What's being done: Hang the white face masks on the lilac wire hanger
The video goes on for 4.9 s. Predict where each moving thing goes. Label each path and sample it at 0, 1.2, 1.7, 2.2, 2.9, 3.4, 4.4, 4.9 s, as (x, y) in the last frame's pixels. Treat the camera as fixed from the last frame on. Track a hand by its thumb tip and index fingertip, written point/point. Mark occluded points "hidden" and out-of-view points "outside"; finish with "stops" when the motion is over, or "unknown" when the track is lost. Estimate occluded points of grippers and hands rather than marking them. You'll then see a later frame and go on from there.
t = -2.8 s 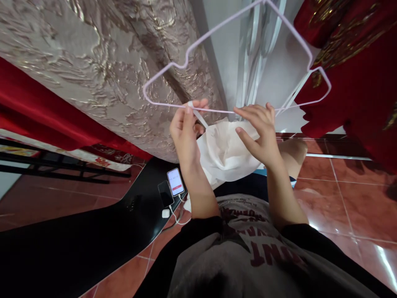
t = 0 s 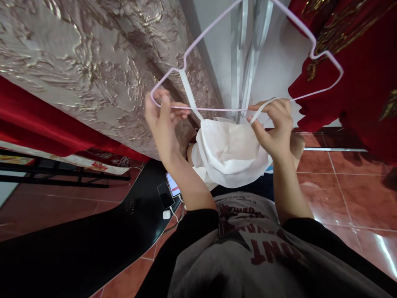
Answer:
lilac wire hanger: (249, 60) (242, 57) (248, 59) (229, 58) (229, 59) (237, 57) (257, 58) (254, 61)
white mask-like fabric with straps: (233, 151) (233, 152) (232, 153) (228, 148) (235, 151) (253, 147) (223, 152) (232, 152)
left hand: (166, 86)/(170, 95) (180, 100)/(191, 109) (176, 92)/(195, 102) (178, 101)/(188, 105) (183, 102)/(192, 107) (183, 99)/(193, 107) (154, 107)/(136, 96) (178, 83)/(183, 77)
right hand: (248, 119)/(247, 113) (247, 112)/(242, 100) (242, 120)/(236, 110) (234, 130)/(228, 110) (275, 114)/(273, 121) outside (252, 119)/(252, 112) (248, 120)/(250, 117)

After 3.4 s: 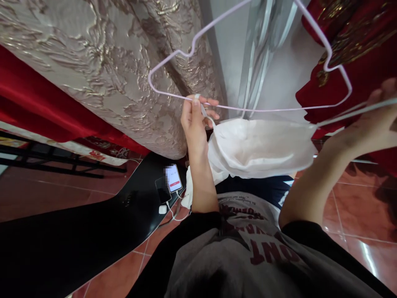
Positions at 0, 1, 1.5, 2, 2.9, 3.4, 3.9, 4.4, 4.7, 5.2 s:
lilac wire hanger: (254, 56) (275, 59) (271, 62) (265, 59) (264, 57) (262, 62) (271, 56) (256, 59) (255, 59) (259, 58)
white mask-like fabric with straps: (261, 147) (230, 150) (239, 151) (236, 150) (241, 148) (240, 151) (246, 148) (232, 145) (244, 151) (242, 149)
left hand: (195, 94)/(204, 103) (166, 99)/(148, 86) (191, 78)/(199, 71) (177, 80)/(179, 79) (196, 90)/(199, 100) (203, 109)/(210, 115) (182, 89)/(194, 93) (182, 97)/(186, 95) (187, 94)/(194, 104) (186, 91)/(193, 105)
right hand: outside (262, 120)/(262, 113) (259, 121)/(260, 118) (254, 121)/(252, 114) unknown

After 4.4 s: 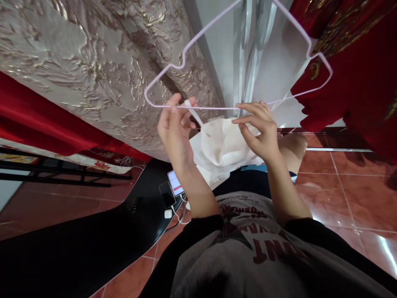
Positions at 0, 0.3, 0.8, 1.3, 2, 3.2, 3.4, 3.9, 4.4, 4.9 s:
lilac wire hanger: (242, 58) (240, 58) (244, 57) (259, 54) (256, 58) (252, 55) (256, 53) (255, 54) (249, 54) (263, 57)
white mask-like fabric with straps: (227, 146) (240, 150) (236, 149) (254, 154) (226, 152) (252, 147) (253, 144) (246, 149) (238, 149) (236, 147)
left hand: (173, 103)/(176, 101) (177, 99)/(185, 108) (176, 97)/(184, 109) (185, 100)/(190, 111) (163, 96)/(124, 87) (165, 94)/(188, 110) (165, 96)/(186, 111) (162, 94)/(185, 111) (167, 94)/(190, 110) (195, 107)/(203, 116)
right hand: (241, 123)/(233, 125) (289, 106)/(295, 101) (301, 84)/(305, 61) (317, 105)/(332, 91) (251, 123)/(250, 110) (333, 89)/(342, 78) (332, 68)/(368, 43) (351, 62)/(365, 53) (290, 78)/(291, 87) (245, 116)/(241, 110)

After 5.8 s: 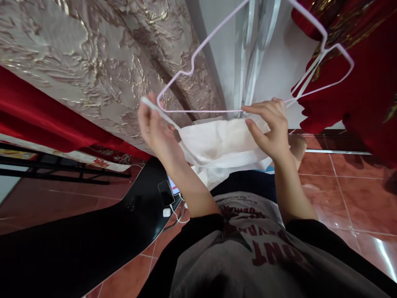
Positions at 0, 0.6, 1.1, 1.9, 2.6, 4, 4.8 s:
lilac wire hanger: (257, 60) (239, 59) (241, 61) (251, 56) (252, 58) (255, 58) (257, 60)
white mask-like fabric with straps: (223, 147) (242, 149) (248, 142) (223, 149) (233, 150) (237, 147) (239, 151)
left hand: (155, 103)/(152, 96) (183, 97)/(198, 106) (176, 90)/(197, 105) (163, 98)/(152, 98) (156, 81)/(165, 87) (178, 106)/(180, 103) (207, 81)/(204, 77)
right hand: (244, 122)/(239, 112) (292, 96)/(285, 89) unknown

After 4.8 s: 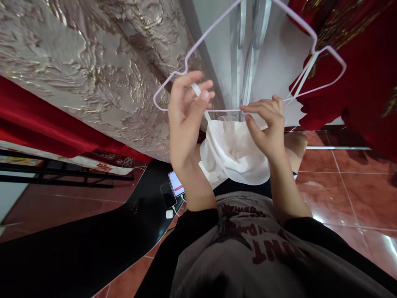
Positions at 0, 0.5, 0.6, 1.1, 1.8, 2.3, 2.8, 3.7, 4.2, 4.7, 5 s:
lilac wire hanger: (251, 60) (232, 61) (232, 58) (230, 58) (241, 56) (252, 59) (250, 63) (249, 56) (243, 56) (248, 56) (247, 57)
white mask-like fabric with straps: (236, 151) (225, 147) (232, 148) (237, 151) (239, 154) (224, 152) (232, 151) (253, 143) (250, 145) (240, 150) (235, 146)
left hand: (200, 83)/(198, 80) (169, 99)/(174, 97) (179, 97)/(188, 104) (180, 96)/(191, 106) (194, 102)/(201, 107) (146, 106)/(127, 107) (175, 74)/(173, 51) (180, 99)/(188, 105) (179, 101)/(184, 106) (183, 99)/(187, 108) (190, 104)/(192, 106)
right hand: (245, 116)/(238, 113) (237, 126)/(229, 112) (250, 118)/(251, 99) (293, 86)/(293, 87) (252, 107)/(252, 90) (265, 110)/(269, 84) (257, 115)/(255, 98) (337, 71)/(348, 44) (325, 61)/(313, 74) (293, 80)/(292, 52) (241, 118)/(235, 111)

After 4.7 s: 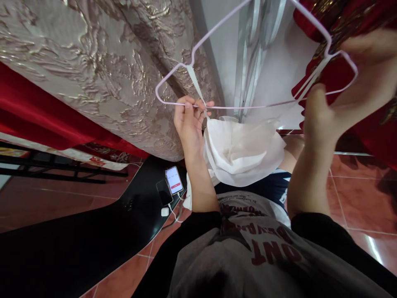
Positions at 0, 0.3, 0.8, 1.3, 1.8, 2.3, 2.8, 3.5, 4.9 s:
lilac wire hanger: (258, 55) (257, 56) (264, 58) (240, 56) (242, 54) (249, 56) (256, 59) (264, 60) (258, 57)
white mask-like fabric with straps: (244, 150) (238, 145) (244, 148) (233, 146) (240, 147) (255, 142) (230, 148) (240, 152) (239, 151)
left hand: (189, 95)/(192, 104) (196, 101)/(196, 102) (174, 89)/(190, 91) (186, 99)/(196, 103) (188, 99)/(198, 107) (192, 98)/(198, 108) (191, 109)/(192, 100) (191, 63)/(186, 76) (177, 91)/(186, 104)
right hand: (303, 82)/(304, 54) (246, 118)/(240, 110) (257, 110)/(253, 111) (251, 118)/(247, 107) (290, 101)/(280, 96) outside (255, 106)/(254, 111) (254, 114)/(257, 118) unknown

